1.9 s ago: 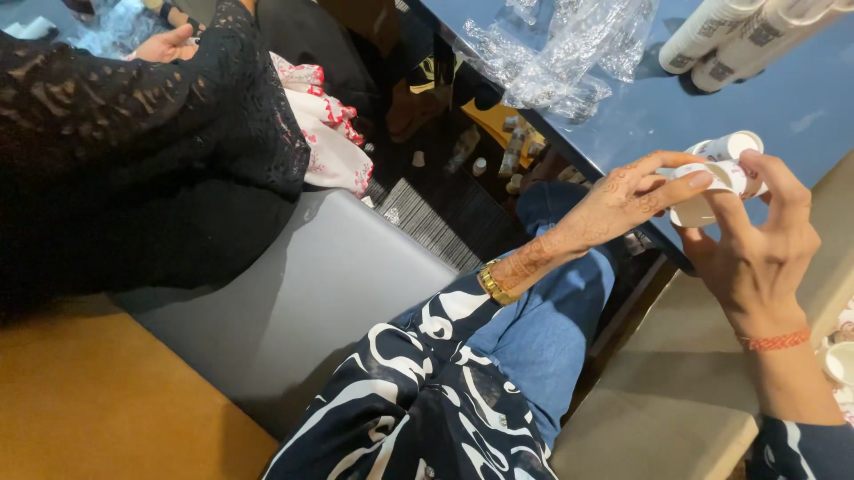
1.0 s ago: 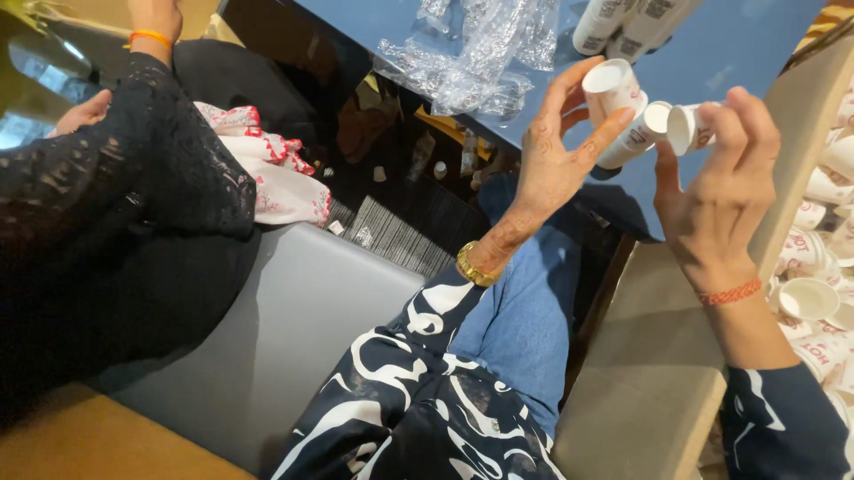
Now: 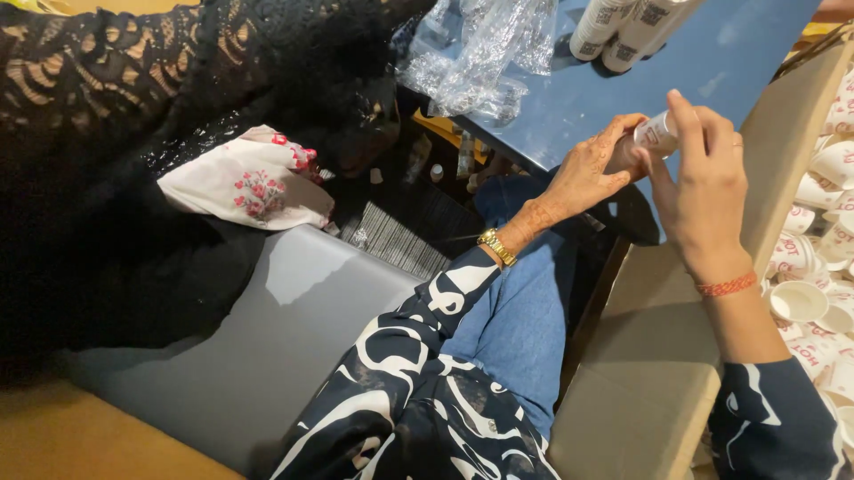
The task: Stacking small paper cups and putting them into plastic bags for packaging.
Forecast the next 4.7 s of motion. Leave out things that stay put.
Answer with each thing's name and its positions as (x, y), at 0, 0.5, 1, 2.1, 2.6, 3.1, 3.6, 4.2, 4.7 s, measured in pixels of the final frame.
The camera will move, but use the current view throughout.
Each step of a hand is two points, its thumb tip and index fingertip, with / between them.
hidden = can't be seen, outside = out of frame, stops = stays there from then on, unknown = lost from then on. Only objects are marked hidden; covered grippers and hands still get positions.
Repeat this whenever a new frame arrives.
white paper cup with red print: (658, 133) (682, 136) (682, 136) (682, 136) (682, 136) (682, 136) (682, 136) hidden hidden
short bunch of nested paper cups: hidden hidden hidden (772, 200) (830, 205) (632, 225) (615, 203) (588, 238) (646, 226)
white paper cup with red print: hidden hidden hidden hidden hidden hidden (608, 192) (676, 133) (678, 135)
left hand: (640, 172)/(644, 116) (647, 177)/(662, 114) (664, 202)/(667, 149) (623, 172)/(614, 113) (616, 183)/(604, 111) (570, 205)/(593, 213) (573, 181)/(592, 189) (674, 154)/(689, 109) (598, 182)/(588, 150)
right hand: (645, 155)/(678, 104) (672, 144)/(720, 99) (839, 201)/outside (759, 227)/(796, 210) (802, 215)/(808, 221) (656, 252)/(653, 235) (621, 239)/(627, 222) (575, 255)/(599, 238) (616, 224)/(666, 199)

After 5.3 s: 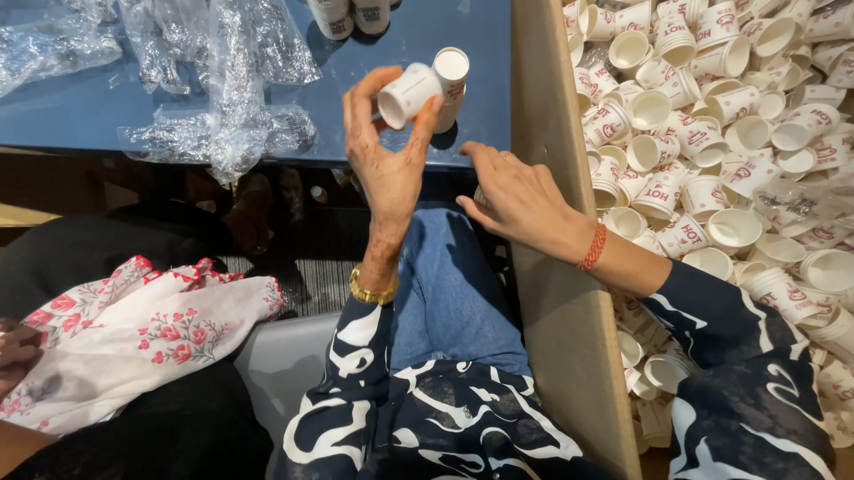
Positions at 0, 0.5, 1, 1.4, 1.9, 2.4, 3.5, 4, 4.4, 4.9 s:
short bunch of nested paper cups: (483, 197) (487, 191) (466, 201) (474, 188) (420, 181) (412, 182) (416, 182) (405, 177) (392, 159) (386, 164)
white paper cup with red print: (410, 95) (466, 63) (466, 63) (466, 63) (466, 63) (466, 63) (466, 63) hidden hidden hidden
white paper cup with red print: hidden hidden hidden hidden hidden (494, 197) (478, 157) (462, 65) (464, 56) hidden
left hand: (433, 101)/(395, 74) (479, 97)/(442, 26) (483, 199)/(478, 164) (461, 194)/(465, 192) (392, 183)/(411, 183) (387, 178)/(410, 167) (391, 174)/(423, 164) (377, 179)/(397, 164) (373, 173)/(402, 159) (361, 176)/(383, 159)
right hand: (462, 198)/(468, 148) (468, 197)/(473, 150) (473, 207)/(464, 136) (462, 209)/(464, 141) (458, 210)/(476, 185) (486, 212)/(488, 160) (472, 185)/(479, 137) (449, 95)/(448, 31) (405, 189)/(398, 147) (470, 56)/(470, 18)

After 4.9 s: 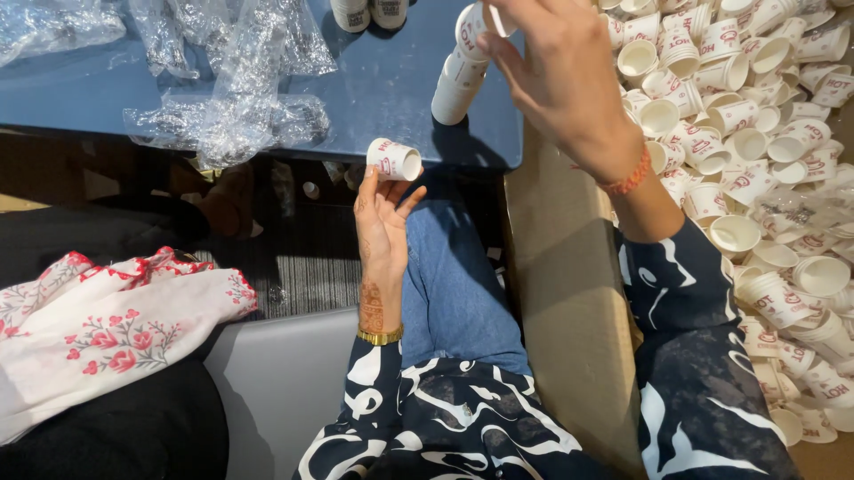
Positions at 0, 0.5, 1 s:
white paper cup with red print: (482, 28) (469, 54) hidden
left hand: (369, 172)/(391, 155) (369, 177)/(389, 159) (365, 176)/(373, 163)
right hand: (486, 49)/(487, 9) (400, 190)/(393, 146) (466, 41)/(496, 8)

